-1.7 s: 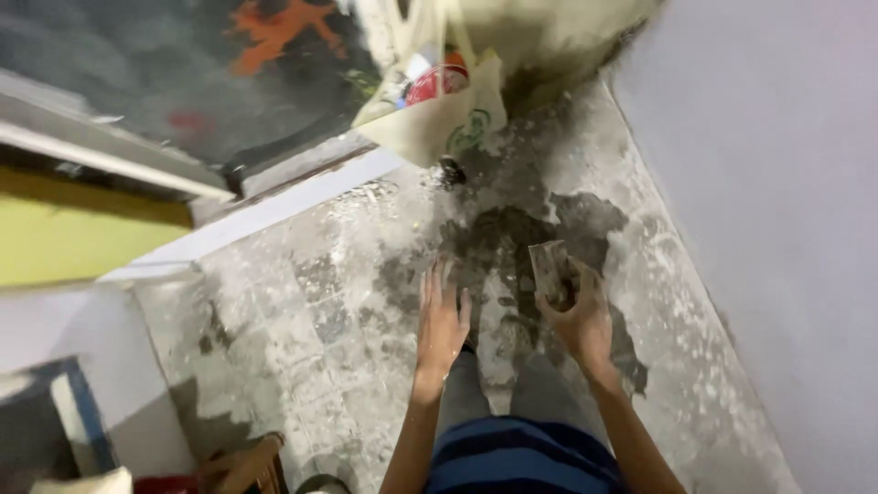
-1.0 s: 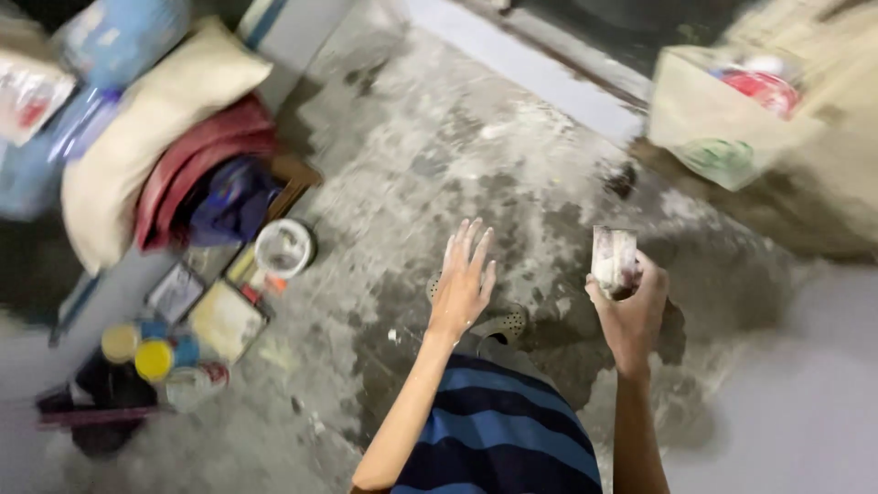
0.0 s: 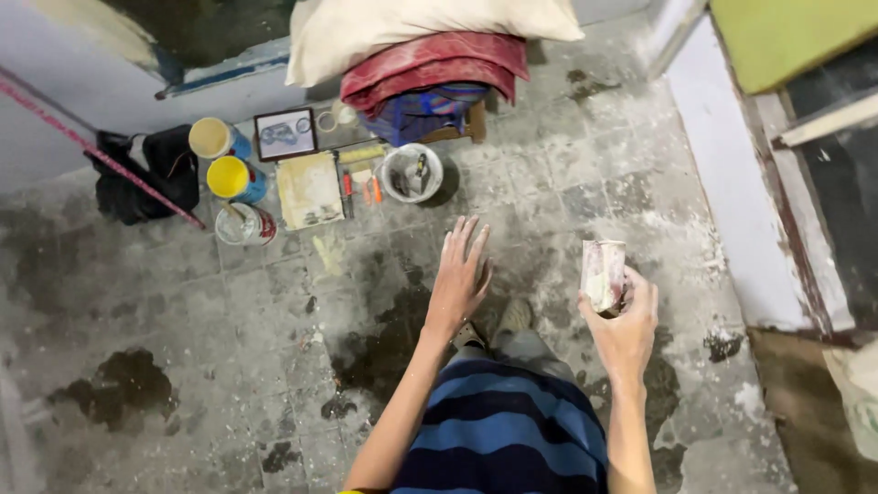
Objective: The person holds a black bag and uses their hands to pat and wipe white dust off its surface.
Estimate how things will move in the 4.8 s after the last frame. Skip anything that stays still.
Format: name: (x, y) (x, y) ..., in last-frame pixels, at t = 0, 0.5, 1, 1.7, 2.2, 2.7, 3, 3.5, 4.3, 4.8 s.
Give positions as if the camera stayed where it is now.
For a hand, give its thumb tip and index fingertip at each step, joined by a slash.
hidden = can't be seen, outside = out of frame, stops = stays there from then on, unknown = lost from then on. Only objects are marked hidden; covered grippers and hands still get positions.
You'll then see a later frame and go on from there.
dusty folded piece of sandpaper: (602, 274) (506, 154) (387, 130) (310, 115) (292, 90) (335, 141) (360, 167) (368, 172) (273, 40) hidden
left hand: (490, 260)/(486, 224) (409, 206)/(389, 170) (308, 190)/(283, 165) (204, 144)/(185, 119) (240, 125)/(221, 100) (296, 157)/(284, 141) (317, 180)/(307, 164) (321, 185)/(313, 170) (253, 110)/(248, 87) (164, 57)/(153, 28)
right hand: (582, 295)/(620, 269) (494, 178)/(518, 141) (381, 153)/(397, 117) (305, 138)/(328, 115) (298, 121)/(315, 101) (336, 157)/(351, 145) (360, 180)/(375, 168) (367, 183)/(379, 167) (279, 118)/(280, 106) (229, 66)/(240, 41)

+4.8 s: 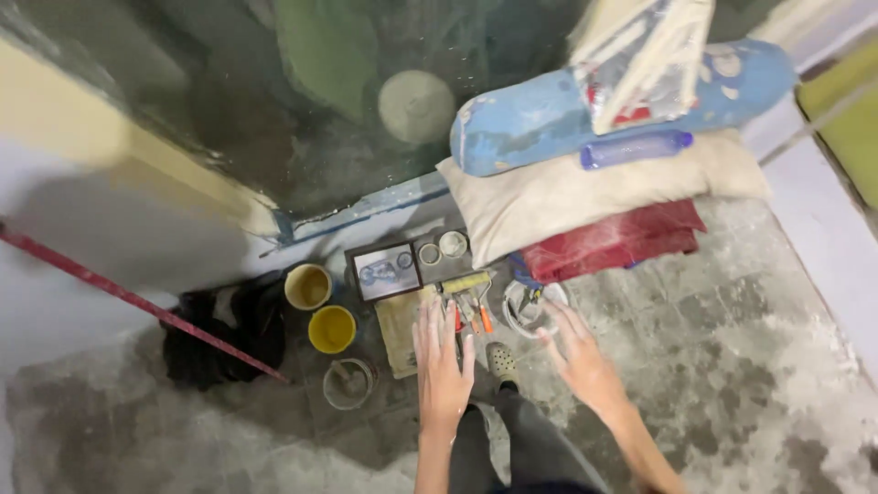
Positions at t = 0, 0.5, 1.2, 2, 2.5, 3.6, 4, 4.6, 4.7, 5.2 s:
left hand: (468, 336)/(449, 302) (579, 386)/(573, 334) outside outside outside outside outside outside outside outside
right hand: (541, 335)/(544, 301) (655, 407)/(672, 371) outside outside outside outside outside outside outside outside

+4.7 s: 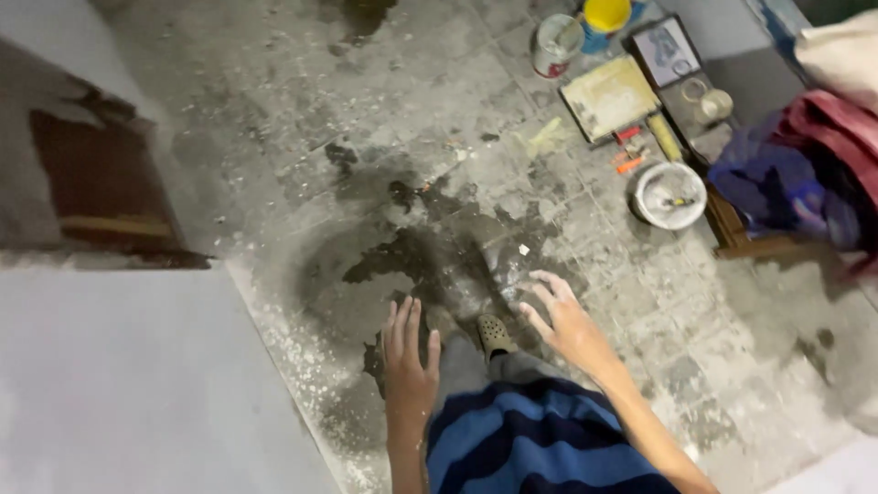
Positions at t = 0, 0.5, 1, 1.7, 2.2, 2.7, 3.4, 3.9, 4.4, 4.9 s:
left hand: (437, 330)/(418, 297) (439, 197)/(433, 161) (467, 16)/outside outside outside outside outside outside outside outside
right hand: (523, 308)/(523, 286) (555, 243)/(561, 230) (571, 56)/(577, 46) outside outside outside outside outside outside outside

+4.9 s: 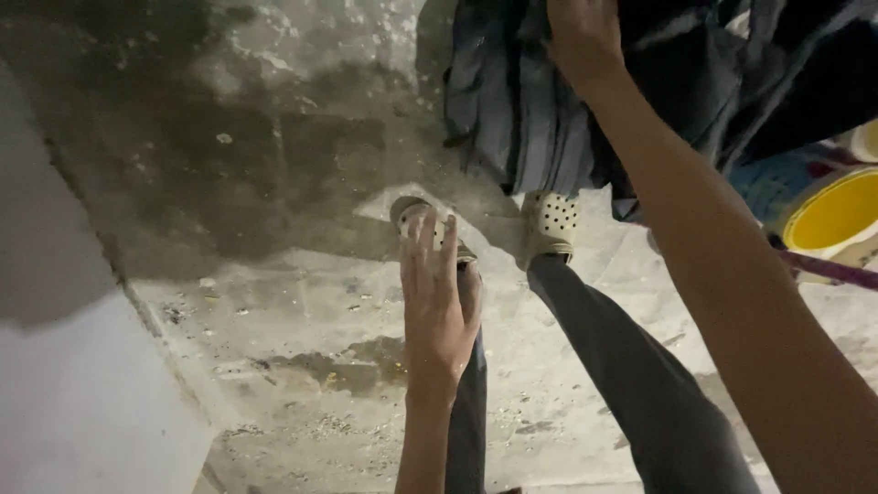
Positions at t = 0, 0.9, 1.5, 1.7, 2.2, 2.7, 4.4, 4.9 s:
dusty black bag with zippered flap: (532, 96) (526, 254) (522, 482) outside outside outside outside outside
left hand: (471, 263)/(450, 215) (502, 320)/(445, 298) outside outside outside outside unknown
right hand: (545, 35)/outside (585, 392)/(566, 361) outside outside outside outside outside outside

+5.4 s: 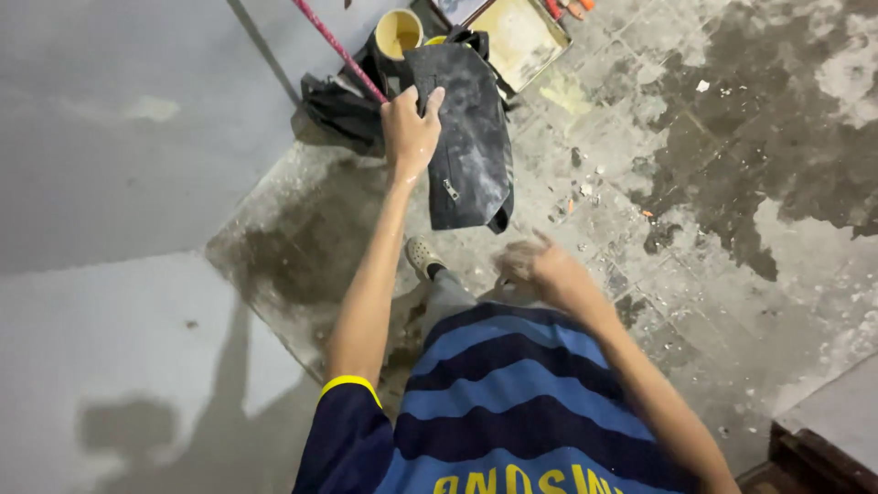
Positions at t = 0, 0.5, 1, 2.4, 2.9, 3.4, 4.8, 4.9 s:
dusty black bag with zippered flap: (464, 134) (443, 162) (394, 184) (365, 189) (330, 196) (237, 170) (343, 123) (345, 121)
left hand: (442, 87)/(428, 100) (414, 119)/(405, 128) (362, 146)/(354, 164) (327, 153)/(328, 177) (288, 148)/(286, 170) (109, 81)/(111, 134) unknown
right hand: (504, 289)/(490, 262) (522, 308)/(508, 274) (435, 208)/(421, 159) (393, 266)/(386, 214) (431, 192)/(434, 154) (416, 202)/(421, 160) (379, 124)/(390, 51) (389, 103)/(408, 40)

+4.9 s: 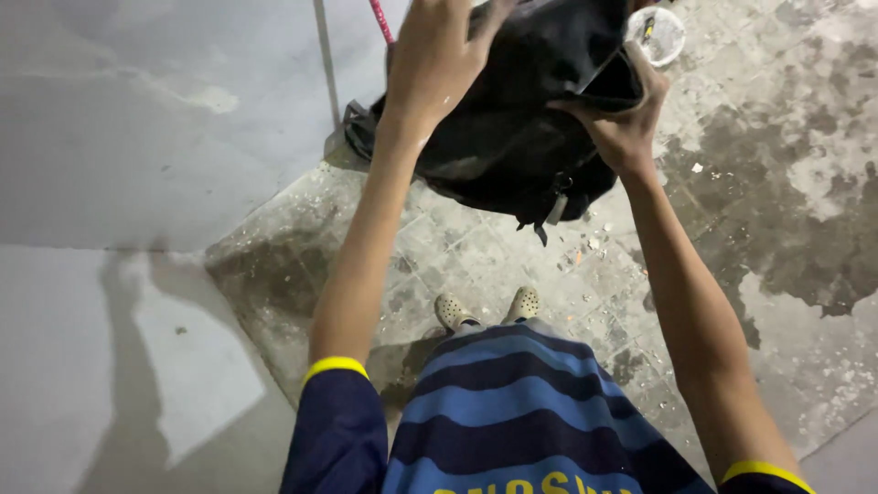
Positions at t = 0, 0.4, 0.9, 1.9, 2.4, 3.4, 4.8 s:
dusty black bag with zippered flap: (519, 110) (580, 80) (648, 145) (676, 199) (644, 187) (635, 177) (724, 186)
left hand: outside (531, 97)/(506, 42) (498, 148)/(475, 105) (547, 144)/(529, 128) (698, 225)/(684, 172) (569, 181)/(549, 149) (598, 133)/(558, 115)
right hand: (554, 102)/(592, 51) (643, 43)/(702, 10) (709, 109)/(745, 96) (717, 182)/(749, 176) (708, 182)/(734, 172) (689, 179)/(707, 180) (770, 178)/(780, 162)

